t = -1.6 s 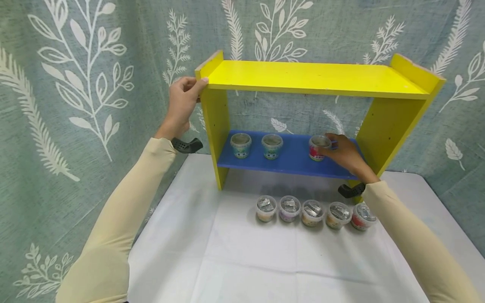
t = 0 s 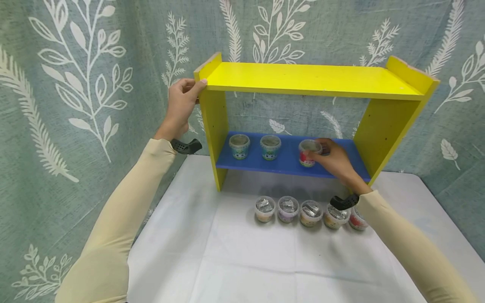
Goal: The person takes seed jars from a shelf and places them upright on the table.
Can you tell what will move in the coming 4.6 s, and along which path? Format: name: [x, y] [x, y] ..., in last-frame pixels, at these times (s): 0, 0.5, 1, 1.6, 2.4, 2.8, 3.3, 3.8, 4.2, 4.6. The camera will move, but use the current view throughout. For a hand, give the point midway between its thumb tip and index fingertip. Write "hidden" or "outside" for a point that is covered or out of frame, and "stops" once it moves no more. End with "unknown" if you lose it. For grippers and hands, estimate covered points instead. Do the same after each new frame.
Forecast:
seed jar with red label: [308, 153] [300, 157] [291, 161] [279, 166] [264, 174] [256, 180] [246, 190] [243, 199] [242, 205] [242, 208]
right hand: [302, 146] [292, 151] [281, 155] [269, 161] [255, 170] [247, 177] [238, 188] [234, 197] [234, 203] [233, 207]

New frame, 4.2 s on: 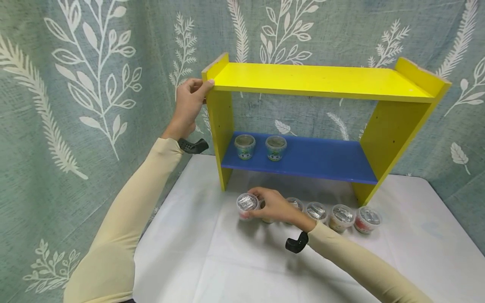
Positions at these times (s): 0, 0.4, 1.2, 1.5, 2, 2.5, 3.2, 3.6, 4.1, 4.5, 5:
right hand: [239, 203] [238, 207] [235, 209] [235, 207] [237, 205] [242, 193] [260, 160] [266, 149] [270, 142] stops

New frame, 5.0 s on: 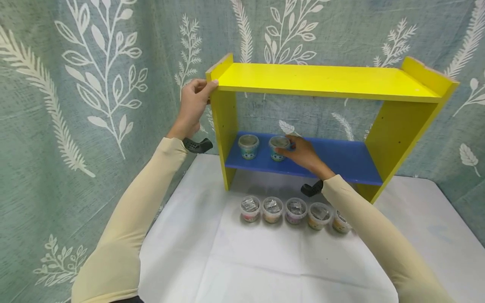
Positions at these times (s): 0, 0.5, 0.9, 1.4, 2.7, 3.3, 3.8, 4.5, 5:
seed jar with teal label: [279, 147] [279, 148] [280, 148] [280, 152] [273, 165] [264, 178] [257, 188] [247, 205] [241, 215]
right hand: [271, 142] [271, 142] [271, 143] [271, 145] [264, 160] [256, 173] [249, 185] [239, 201] [232, 212]

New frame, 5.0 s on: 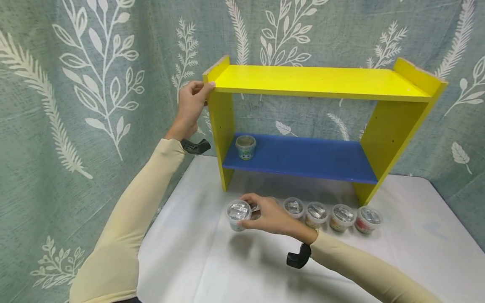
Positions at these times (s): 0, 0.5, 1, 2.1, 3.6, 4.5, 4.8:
seed jar with teal label: [239, 215] [234, 222] [232, 229] stops
right hand: [230, 211] [226, 220] [223, 227] [225, 227] [243, 165] [244, 146] [242, 146]

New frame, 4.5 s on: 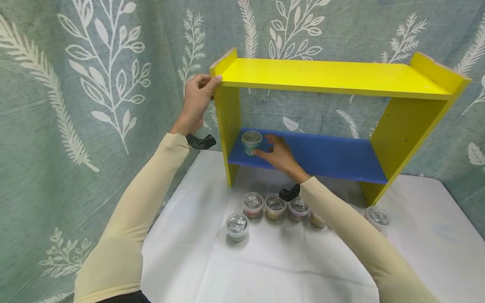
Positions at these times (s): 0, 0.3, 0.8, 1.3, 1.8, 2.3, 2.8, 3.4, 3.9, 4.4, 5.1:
seed jar with teal label: [252, 142] [252, 143] [252, 143] [251, 144] [252, 144] [252, 147] [255, 153] [257, 162] [258, 171] [260, 180] [263, 197]
right hand: [250, 143] [248, 142] [247, 139] [244, 136] [244, 139] [245, 141] [247, 149] [250, 157] [251, 167] [252, 177] [256, 193]

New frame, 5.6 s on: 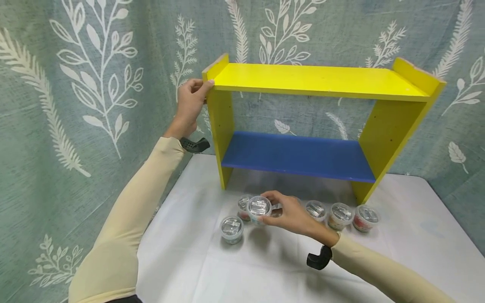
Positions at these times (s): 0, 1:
seed jar with teal label: [259, 210] [259, 226]
right hand: [251, 208] [251, 223]

